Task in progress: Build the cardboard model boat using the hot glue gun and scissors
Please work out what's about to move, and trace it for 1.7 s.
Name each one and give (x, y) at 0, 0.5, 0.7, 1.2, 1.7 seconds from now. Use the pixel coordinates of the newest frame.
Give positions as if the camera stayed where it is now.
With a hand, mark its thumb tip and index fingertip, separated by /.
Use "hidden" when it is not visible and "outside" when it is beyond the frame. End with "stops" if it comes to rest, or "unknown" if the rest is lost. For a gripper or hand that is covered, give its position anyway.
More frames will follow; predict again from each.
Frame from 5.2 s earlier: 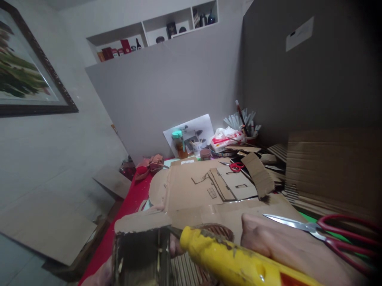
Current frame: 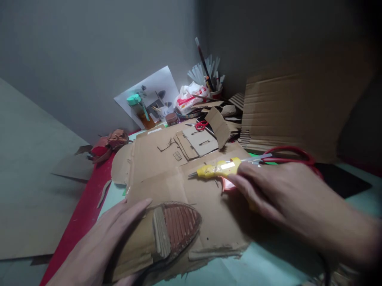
cardboard model boat: hidden (150, 243) (147, 243) (135, 248) (132, 262)
right hand: (228, 178)/(242, 188) (199, 203)/(184, 210) (186, 202)/(186, 212) (183, 191)/(173, 194) (152, 176)/(140, 189)

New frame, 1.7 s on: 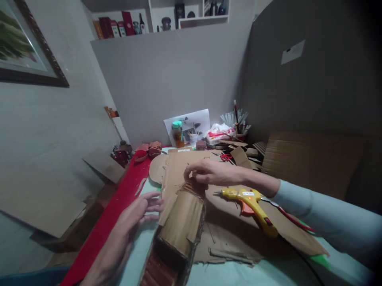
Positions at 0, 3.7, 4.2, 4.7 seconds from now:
cardboard model boat: (178, 230) (198, 251) (182, 237) (174, 229)
right hand: (198, 179)/(188, 186) outside/(219, 204) (231, 261)/(225, 196) (206, 266)/(199, 189)

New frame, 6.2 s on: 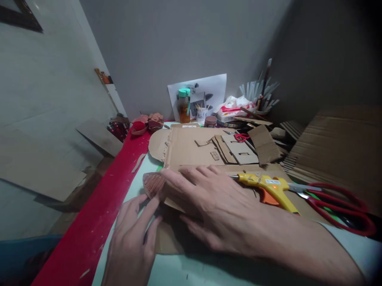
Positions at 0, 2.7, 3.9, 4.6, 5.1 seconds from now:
cardboard model boat: (173, 193) (186, 191) (182, 145) (181, 147) (178, 151)
left hand: (155, 215)/(159, 198) (146, 173)/(142, 188) (169, 157)/(161, 165) (169, 157)/(166, 176) (143, 151)/(143, 163)

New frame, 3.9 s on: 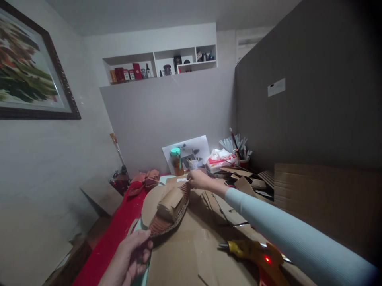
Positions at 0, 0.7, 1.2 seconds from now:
cardboard model boat: (171, 208) (170, 210) (165, 218)
left hand: (155, 228)/(149, 236) (155, 228)/(154, 252) (134, 221)/(133, 235)
right hand: (184, 186)/(186, 182) (182, 188)/(182, 185) (199, 197)/(201, 197)

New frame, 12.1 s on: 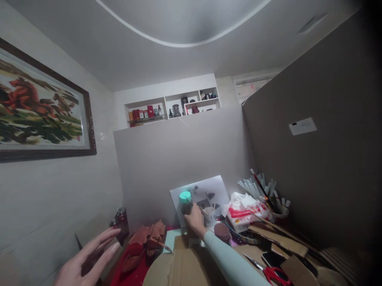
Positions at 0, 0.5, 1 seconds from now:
tea bottle with turquoise lid: (187, 209) (178, 199) hidden
right hand: (185, 211)/(189, 207) (173, 194)/(173, 193) unknown

